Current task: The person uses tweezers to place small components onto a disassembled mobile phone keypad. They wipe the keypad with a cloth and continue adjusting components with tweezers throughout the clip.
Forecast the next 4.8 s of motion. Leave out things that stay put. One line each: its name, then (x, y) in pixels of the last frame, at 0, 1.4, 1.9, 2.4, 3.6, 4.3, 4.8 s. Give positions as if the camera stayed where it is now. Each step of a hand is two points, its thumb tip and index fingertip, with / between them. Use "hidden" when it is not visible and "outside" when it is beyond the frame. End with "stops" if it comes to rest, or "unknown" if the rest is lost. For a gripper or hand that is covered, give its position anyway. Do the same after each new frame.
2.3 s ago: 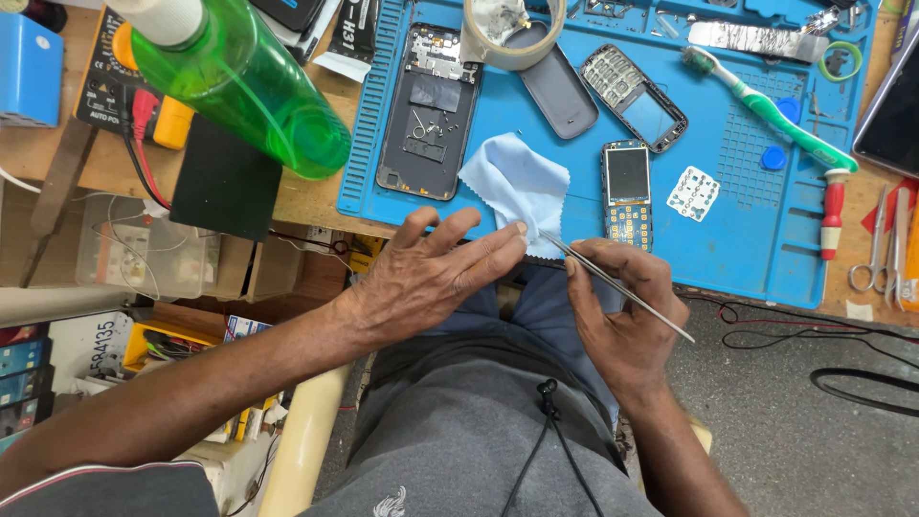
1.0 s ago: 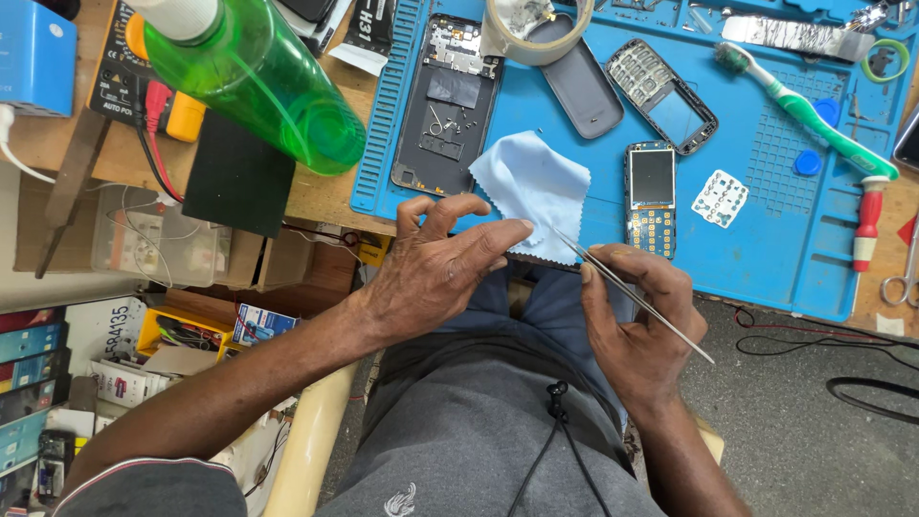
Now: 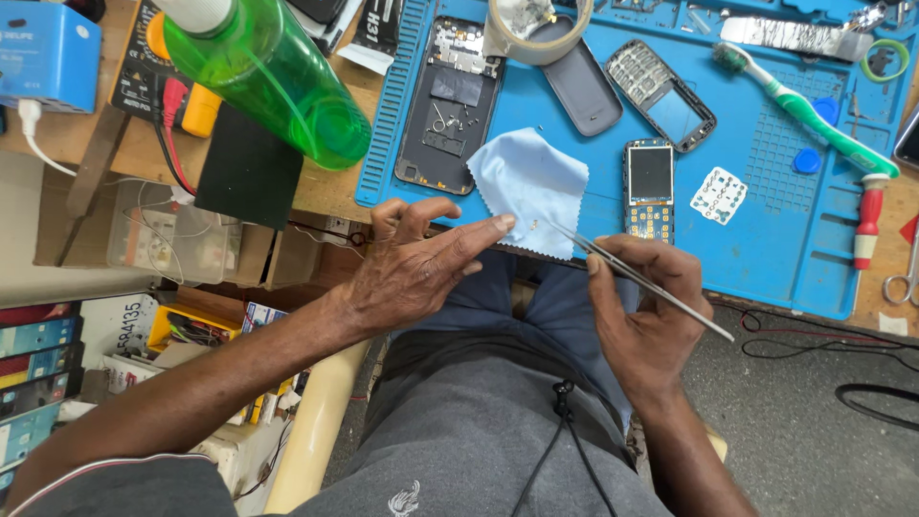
metal tweezers: (643, 283) (692, 301) (579, 280) (547, 226) (576, 284) (578, 283) (592, 264)
left hand: (480, 269)/(507, 225) (484, 254)/(500, 210) (498, 259)/(502, 236) (494, 260)/(503, 233) (484, 256)/(505, 237) (489, 264)/(502, 239) (487, 264)/(500, 240)
right hand: (595, 258)/(628, 244) (645, 270)/(679, 259) (577, 280)/(566, 246) (542, 230)/(542, 216) (600, 276)/(565, 241) (600, 267)/(568, 238) (606, 266)/(586, 245)

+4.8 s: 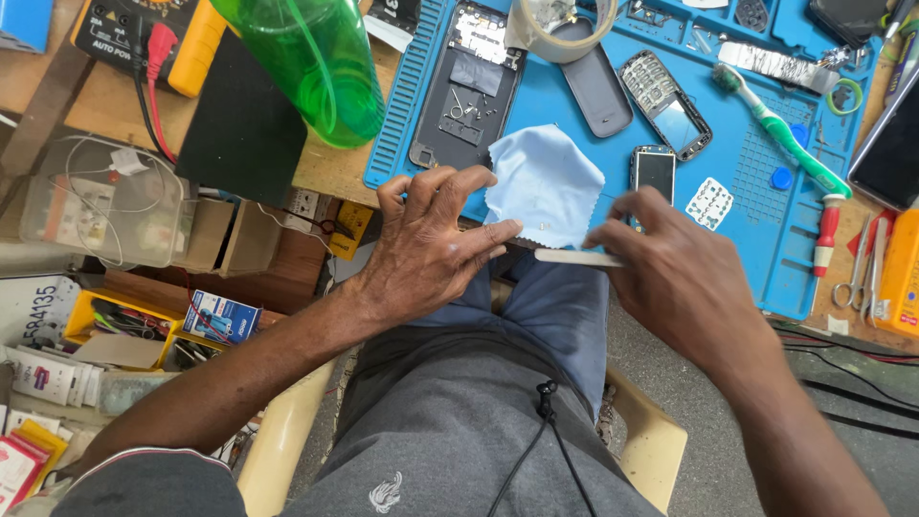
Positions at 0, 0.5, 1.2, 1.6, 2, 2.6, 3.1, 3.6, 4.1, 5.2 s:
metal tweezers: (600, 260) (703, 281) (624, 300) (632, 299) (646, 301) (663, 290) (753, 298) (764, 308) (748, 307) (721, 310)
light blue cleaning cloth: (546, 185) (548, 184) (554, 182) (555, 183) (559, 181) (546, 155) stops
phone circuit board with screen and keypad contacts: (653, 180) (653, 180) (653, 180) (653, 180) (653, 180) (653, 180) (653, 180) (677, 212) (679, 205) (687, 206)
left hand: (502, 256)/(517, 232) (505, 253)/(519, 223) (503, 250)/(514, 212) (518, 256)/(531, 218) (542, 263)/(558, 216) (555, 205)/(569, 198) (627, 219)/(624, 213) (673, 235)/(670, 236) (666, 231)/(678, 222) (628, 236)/(647, 211)
right hand: (613, 262)/(595, 242) (671, 246)/(638, 243) (583, 270)/(594, 247) (588, 266)/(598, 246) (603, 265)/(614, 246) (625, 261)/(635, 244) (720, 259)/(734, 244) (735, 267)/(748, 255) (720, 269)/(735, 256) (679, 278)/(702, 267)

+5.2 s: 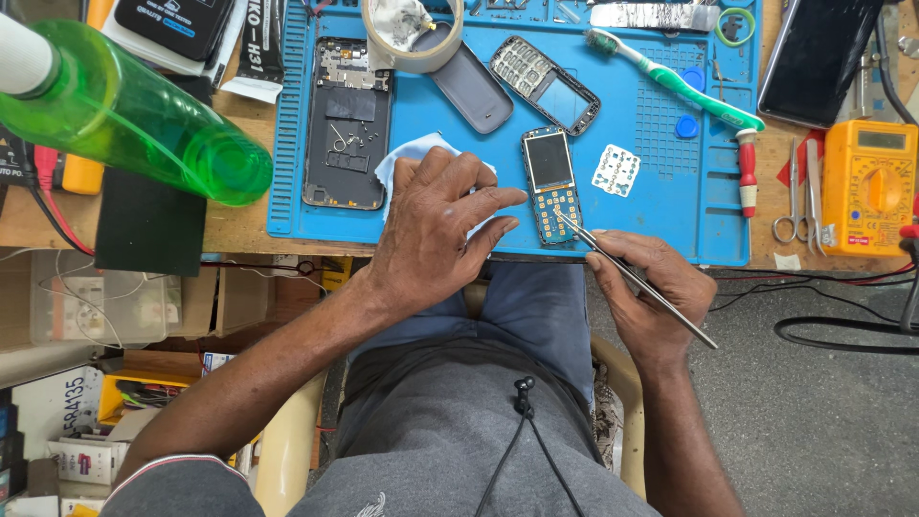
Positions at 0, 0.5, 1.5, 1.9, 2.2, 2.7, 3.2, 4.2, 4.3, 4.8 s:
metal tweezers: (635, 279) (637, 280) (639, 280) (638, 278) (637, 278) (636, 279) (640, 274) (664, 274) stops
left hand: (512, 230)/(519, 202) (520, 229)/(527, 201) (531, 229)/(534, 198) (531, 227)/(535, 197) (536, 217)/(541, 201) (533, 218)/(539, 203) (539, 210)/(542, 198) (545, 217)/(559, 211) (536, 225)/(552, 220) (543, 219)/(550, 214)
right hand: (589, 256)/(603, 240) (593, 253)/(605, 237) (595, 254)/(606, 235) (596, 249)/(606, 237) (594, 252)/(605, 236) (592, 252)/(604, 236) (598, 249)/(610, 234) (625, 243)/(640, 235) stops

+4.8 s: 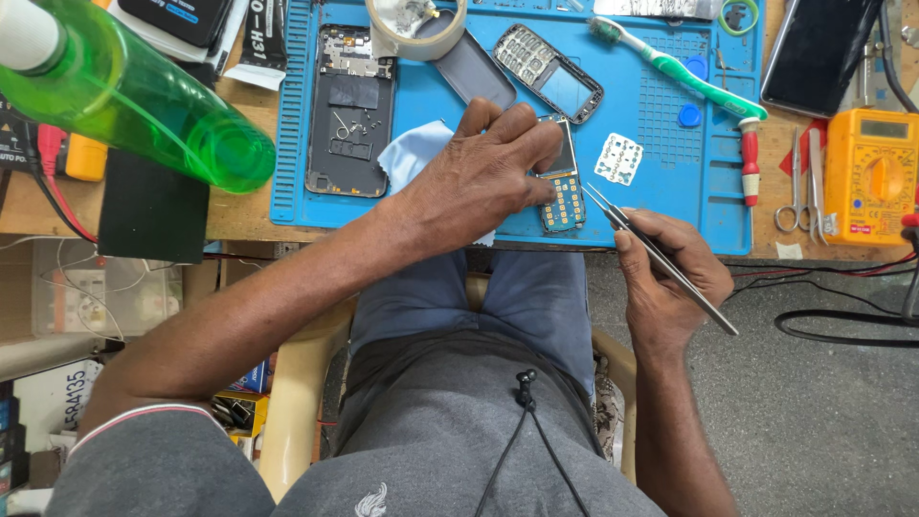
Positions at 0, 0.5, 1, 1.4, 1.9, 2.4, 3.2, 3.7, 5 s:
metal tweezers: (661, 260) (658, 259) (664, 260) (666, 270) (575, 242) (632, 249) (627, 216) (611, 225) (615, 211)
left hand: (537, 208)/(545, 202) (536, 204)/(535, 203) (567, 198)/(561, 200) (543, 191)/(553, 176) (459, 188)/(455, 164) (461, 192)/(455, 164) (464, 200)/(456, 169) (465, 202)/(457, 169) (472, 204)/(467, 175)
right hand: (623, 232)/(638, 219) (624, 232)/(637, 219) (630, 233)/(644, 221) (626, 238)/(644, 223) (538, 248)/(550, 236) (590, 224)/(599, 214) (585, 206)/(597, 203) (583, 201)/(586, 200) (584, 198)/(591, 194)

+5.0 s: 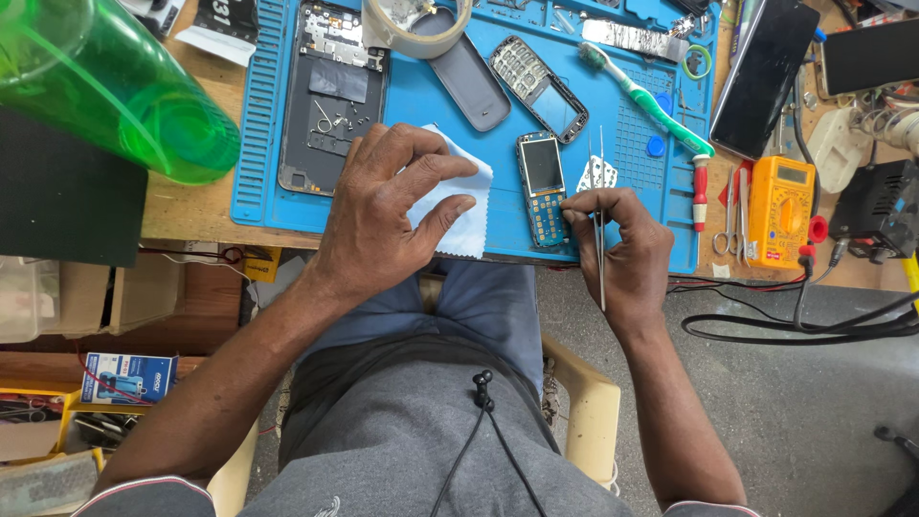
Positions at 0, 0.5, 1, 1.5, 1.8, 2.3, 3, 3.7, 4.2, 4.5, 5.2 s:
metal tweezers: (599, 224) (604, 232) (602, 238) (606, 240) (608, 244) (601, 244) (601, 245) (628, 238) (637, 271) (525, 300) (511, 298)
left hand: (472, 208)/(471, 178) (472, 209)/(472, 177) (475, 210)/(476, 177) (535, 235)/(543, 215) (540, 236)/(556, 210) (549, 244)/(549, 210) (549, 247)/(551, 208) (548, 242)/(559, 209) (439, 211)/(439, 192) (418, 246)/(408, 233) (418, 252)/(411, 238)
right hand: (570, 209)/(578, 206) (572, 212)/(578, 211) (579, 219)/(581, 217) (585, 222)/(583, 213) (587, 225)/(586, 213) (584, 226)/(579, 214) (583, 227)/(578, 211) (604, 219)/(608, 207) (620, 259)/(621, 227) (486, 284)/(493, 258) (476, 276)/(481, 258)

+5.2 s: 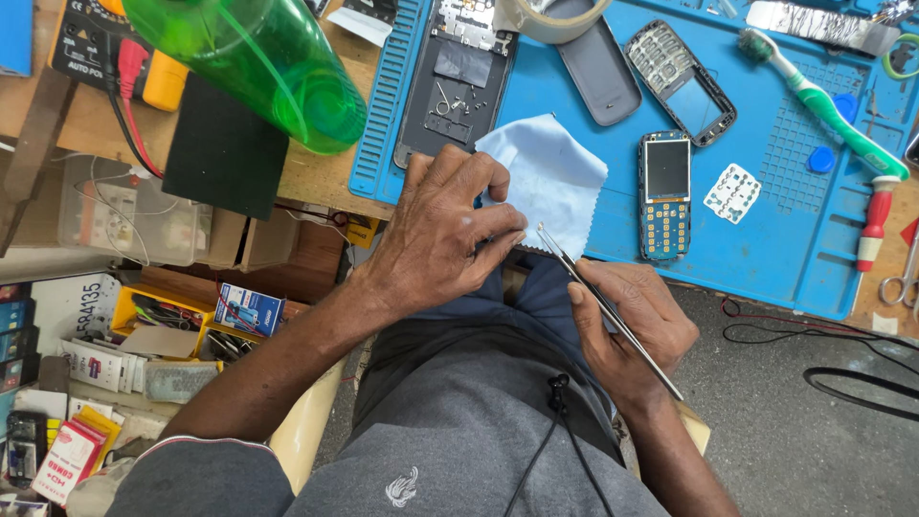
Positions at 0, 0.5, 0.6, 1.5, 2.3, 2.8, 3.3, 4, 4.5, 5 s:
metal tweezers: (609, 312) (606, 318) (607, 318) (605, 315) (625, 322) (732, 318) (723, 309) stops
light blue cleaning cloth: (547, 182) (545, 185) (545, 186) (547, 185) (551, 162) stops
left hand: (520, 246)/(516, 232) (526, 243)/(532, 227) (526, 246)/(530, 230) (517, 247)/(538, 226) (515, 248)/(531, 214) (615, 255)/(648, 199) (618, 245)/(656, 201) (616, 247)/(660, 206) (614, 245)/(657, 207) (635, 247)/(675, 218)
right hand: (574, 282)/(585, 265) (572, 286)/(584, 269) (574, 287)/(585, 270) (571, 283)/(583, 267) (589, 285)/(597, 271) (705, 274)/(717, 260) (697, 269)/(709, 255) (699, 273)/(711, 257) (696, 270)/(710, 255) (691, 273)/(709, 256)

